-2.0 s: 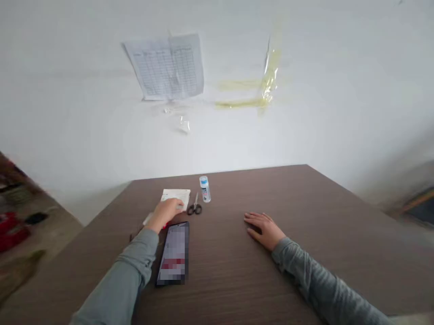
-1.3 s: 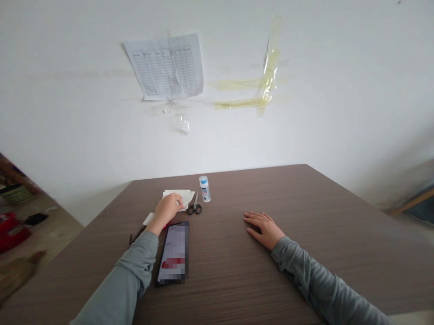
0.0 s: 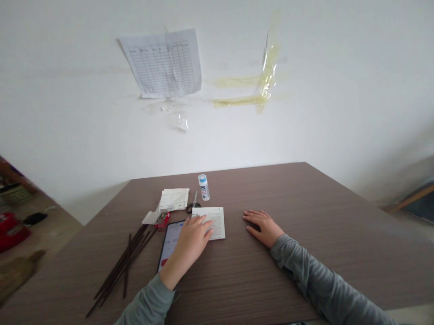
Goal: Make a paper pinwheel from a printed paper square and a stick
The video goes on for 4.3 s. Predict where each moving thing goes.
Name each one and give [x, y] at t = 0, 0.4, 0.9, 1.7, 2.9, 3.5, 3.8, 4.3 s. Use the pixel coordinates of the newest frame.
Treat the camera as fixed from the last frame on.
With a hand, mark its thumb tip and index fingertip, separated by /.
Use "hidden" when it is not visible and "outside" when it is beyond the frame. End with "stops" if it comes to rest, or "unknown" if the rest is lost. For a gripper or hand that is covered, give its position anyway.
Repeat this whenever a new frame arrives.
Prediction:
printed paper square: [208, 223] [217, 225] [233, 227] [232, 226] [230, 224] stops
left hand: [209, 230]/[214, 226] [217, 237]/[223, 228] [229, 239]/[237, 227] [225, 238]/[221, 221] [225, 236]/[221, 218] [222, 236]/[222, 220] [223, 237]/[223, 224] [214, 233]/[219, 233]
right hand: [246, 228]/[239, 219] [245, 227]/[238, 218] [240, 234]/[230, 220] [243, 228]/[240, 214] [240, 238]/[240, 212] [239, 237]/[233, 219] [239, 237]/[234, 227] [241, 231]/[239, 230]

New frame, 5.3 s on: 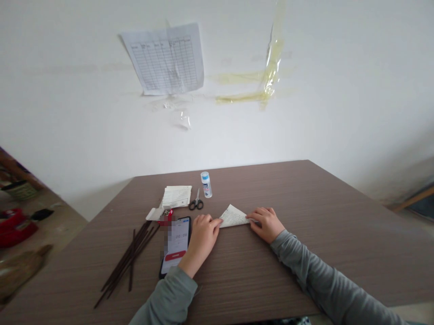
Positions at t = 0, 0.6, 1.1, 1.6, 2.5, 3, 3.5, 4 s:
left hand: [215, 224]/[222, 223] [217, 223]/[223, 221] [217, 223]/[223, 219] [217, 222]/[224, 220] [219, 221]/[224, 218] [220, 222]/[224, 220] [222, 223]/[231, 217] [224, 223]/[232, 215]

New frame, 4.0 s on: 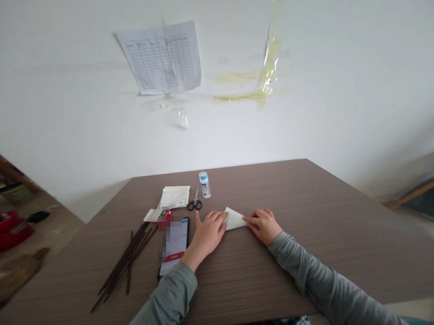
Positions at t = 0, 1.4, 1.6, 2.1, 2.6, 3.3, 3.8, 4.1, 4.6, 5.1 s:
left hand: [222, 224]/[230, 216] [222, 223]/[232, 218] [222, 223]/[231, 218] [222, 224]/[232, 219] [225, 224]/[234, 218] [225, 224]/[234, 215] [231, 227]/[234, 216] stops
right hand: [248, 221]/[240, 219] [248, 221]/[240, 220] [249, 221]/[240, 220] [248, 221]/[239, 220] [245, 222]/[240, 220] [243, 221]/[241, 222] [237, 223]/[241, 218] [248, 220]/[247, 211] [259, 221]/[249, 209] [258, 219]/[247, 214]

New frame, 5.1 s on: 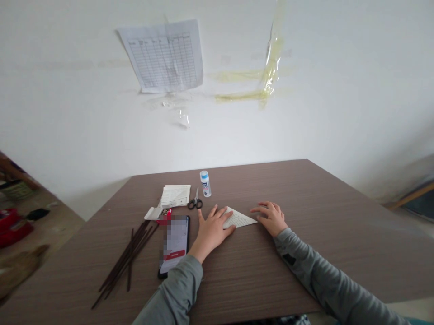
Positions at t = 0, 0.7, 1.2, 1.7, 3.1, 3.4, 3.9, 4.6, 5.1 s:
left hand: [233, 226]/[235, 213] [234, 226]/[235, 214] [226, 227]/[230, 214] [217, 228]/[225, 219] [226, 225]/[232, 217] [230, 225]/[231, 218] [224, 227]/[229, 215] [213, 228]/[222, 221] [210, 229]/[221, 221]
right hand: [259, 218]/[248, 213] [238, 225]/[239, 216] [239, 225]/[235, 214] [240, 225]/[235, 213] [240, 223]/[235, 215] [235, 225]/[235, 215] [242, 226]/[237, 216] [254, 225]/[244, 218] [261, 227]/[244, 218]

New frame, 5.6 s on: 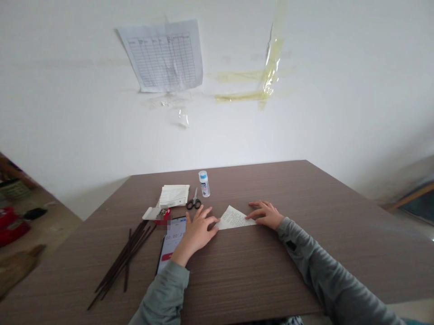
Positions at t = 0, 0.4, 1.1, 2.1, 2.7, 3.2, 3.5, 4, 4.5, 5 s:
left hand: [214, 228]/[220, 225] [228, 226]/[225, 220] [222, 228]/[223, 219] [208, 229]/[212, 219] [215, 225]/[219, 217] [216, 225]/[220, 220] [216, 226]/[220, 220] [217, 224]/[222, 218] [216, 215]/[222, 221] [218, 230]/[222, 222]
right hand: [255, 224]/[244, 219] [238, 226]/[242, 219] [244, 226]/[241, 216] [258, 225]/[247, 217] [246, 219]/[241, 211] [248, 216]/[242, 211] [249, 215]/[243, 213] [248, 216]/[246, 216] [247, 214]/[248, 221] [248, 221]/[243, 219]

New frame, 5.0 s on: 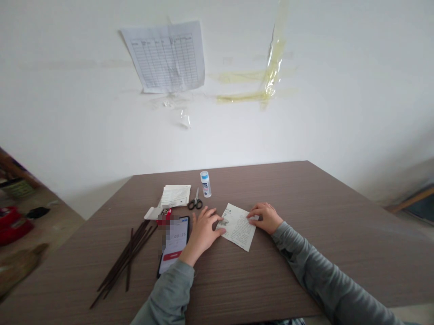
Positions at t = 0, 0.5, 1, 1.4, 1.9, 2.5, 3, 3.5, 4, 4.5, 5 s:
left hand: [220, 230]/[224, 222] [226, 231]/[232, 220] [226, 230]/[231, 216] [227, 230]/[229, 215] [225, 227]/[222, 212] [225, 227]/[230, 218] [223, 226]/[232, 220] [228, 232]/[234, 219] [234, 245]/[235, 222] [233, 241]/[235, 224] [227, 225]/[230, 224]
right hand: [250, 222]/[245, 219] [247, 222]/[241, 218] [241, 226]/[230, 216] [244, 227]/[238, 210] [246, 227]/[242, 208] [244, 228]/[238, 222] [246, 227]/[239, 224] [245, 225]/[240, 225] [248, 226]/[239, 222] [256, 234]/[240, 223] [247, 222]/[247, 226]

